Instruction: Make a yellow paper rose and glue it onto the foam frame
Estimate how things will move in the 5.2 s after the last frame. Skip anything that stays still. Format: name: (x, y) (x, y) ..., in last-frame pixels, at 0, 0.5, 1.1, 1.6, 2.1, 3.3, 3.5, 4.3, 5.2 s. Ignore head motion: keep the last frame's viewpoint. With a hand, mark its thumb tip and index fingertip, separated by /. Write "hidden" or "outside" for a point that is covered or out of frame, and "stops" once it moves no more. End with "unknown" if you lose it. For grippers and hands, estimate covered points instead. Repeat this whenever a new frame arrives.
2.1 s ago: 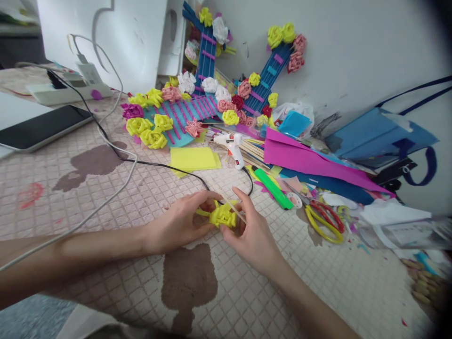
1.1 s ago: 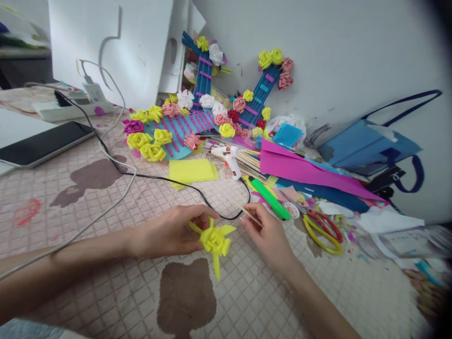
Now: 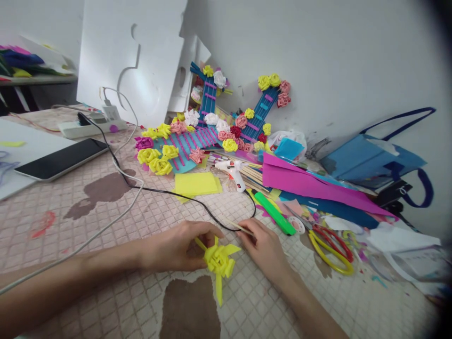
yellow paper rose: (220, 259) (219, 255) (219, 252) (219, 247) (219, 245) stops
wooden skewer: (247, 232) (249, 234) (247, 233) (247, 233) (247, 236) (243, 240) (245, 241) (245, 243) (250, 267)
left hand: (209, 265)/(224, 242) (211, 261)/(224, 237) (211, 258)/(224, 235) (209, 255)/(222, 233) (211, 253)/(221, 233) (208, 250)/(219, 228) (206, 249)/(219, 228) (208, 249)/(219, 230) (206, 249)/(222, 236)
right hand: (240, 233)/(237, 230) (242, 233)/(240, 227) (242, 233)/(239, 230) (243, 233)/(240, 231) (246, 237)/(244, 237) (242, 244)/(239, 243) (243, 244)/(240, 242) (243, 246)/(240, 245) (243, 269)/(235, 266)

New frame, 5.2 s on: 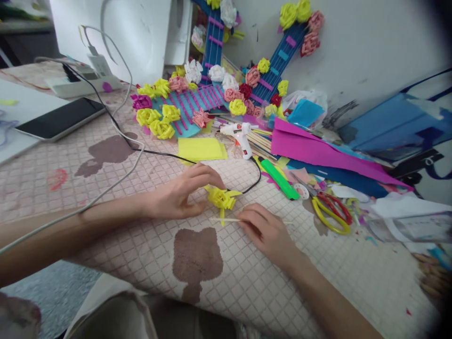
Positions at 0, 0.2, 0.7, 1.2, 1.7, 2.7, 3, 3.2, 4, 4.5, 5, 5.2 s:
left hand: (210, 204)/(226, 193) (217, 230)/(222, 217) (222, 220)/(221, 222) (222, 218)/(219, 222) (222, 216)/(218, 219) (219, 216)/(213, 219) stops
right hand: (244, 223)/(237, 221) (241, 223)/(235, 222) (239, 222)/(235, 224) (238, 222)/(235, 223) (229, 221)/(230, 223) (226, 220)/(224, 220) stops

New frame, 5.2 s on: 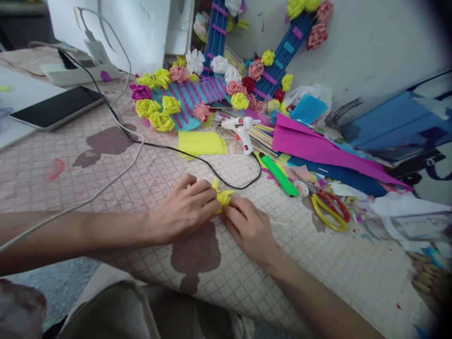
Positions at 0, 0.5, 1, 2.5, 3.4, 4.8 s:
yellow paper rose: (222, 198) (221, 198) (219, 196) (207, 197) stops
wooden skewer: (253, 218) (252, 217) (271, 202) (261, 179) stops
white hot glue gun: (242, 131) (242, 131) (242, 131) (253, 128) (256, 223) (248, 223)
left hand: (218, 211)/(212, 210) (217, 209)/(210, 210) (214, 206)/(208, 207) (199, 204)/(196, 211) (198, 204)/(201, 208) (200, 204)/(202, 209)
right hand: (226, 214)/(222, 213) (226, 213)/(223, 211) (274, 206)/(272, 209) (247, 144)/(248, 149) (257, 231)/(255, 228) (253, 229)/(260, 232)

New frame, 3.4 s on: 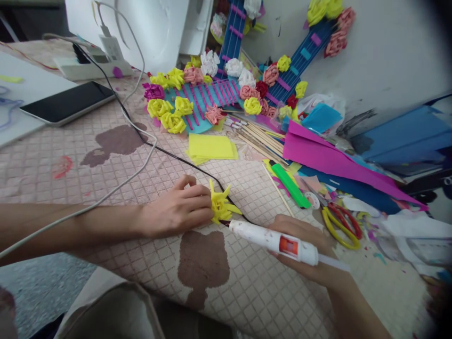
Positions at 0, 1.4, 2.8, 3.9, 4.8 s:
white hot glue gun: (275, 242) (265, 239) (269, 148) (251, 138) (251, 138)
left hand: (210, 214)/(211, 217) (212, 214)/(212, 219) (216, 208)/(213, 208) (217, 206)/(214, 206) (215, 202)/(219, 190)
right hand: (272, 247)/(268, 243) (265, 244)/(273, 248) (264, 159)/(263, 160) (239, 196)/(244, 172) (228, 210)/(230, 184)

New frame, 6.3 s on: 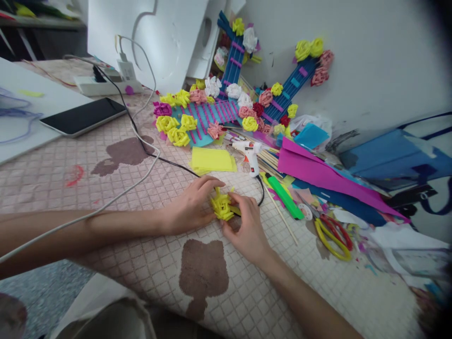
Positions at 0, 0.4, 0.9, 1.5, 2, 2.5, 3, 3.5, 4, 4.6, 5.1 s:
wooden skewer: (281, 215) (281, 215) (281, 215) (281, 215) (281, 215) (287, 204) (261, 203) (249, 202) (248, 204) (263, 207) (251, 202)
right hand: (226, 220)/(229, 196) (227, 219)/(228, 195) (226, 219)/(228, 196) (233, 213)/(240, 192) (279, 206)/(277, 206) (285, 210)/(284, 211) (247, 216)/(248, 203) (246, 213)/(247, 216) (245, 214)/(242, 216) (250, 210)/(247, 203) (245, 207)/(245, 213)

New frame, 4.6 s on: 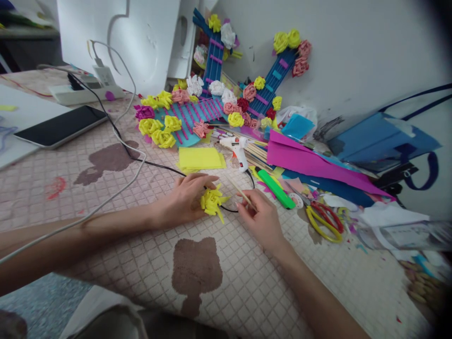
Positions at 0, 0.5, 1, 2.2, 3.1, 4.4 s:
yellow paper rose: (213, 201) (213, 199) (216, 195) (221, 190) (222, 191) (223, 197)
wooden skewer: (246, 200) (236, 196) (237, 198) (237, 201) (248, 200) (250, 221)
left hand: (208, 209)/(219, 183) (206, 213)/(217, 185) (203, 205)/(211, 182) (209, 194)/(209, 195) (209, 191)/(209, 194) (215, 209)/(217, 209)
right hand: (239, 204)/(236, 198) (235, 202)/(235, 208) (237, 203)/(237, 209) (236, 204)/(235, 208) (242, 202)/(240, 206) (224, 214)/(224, 204)

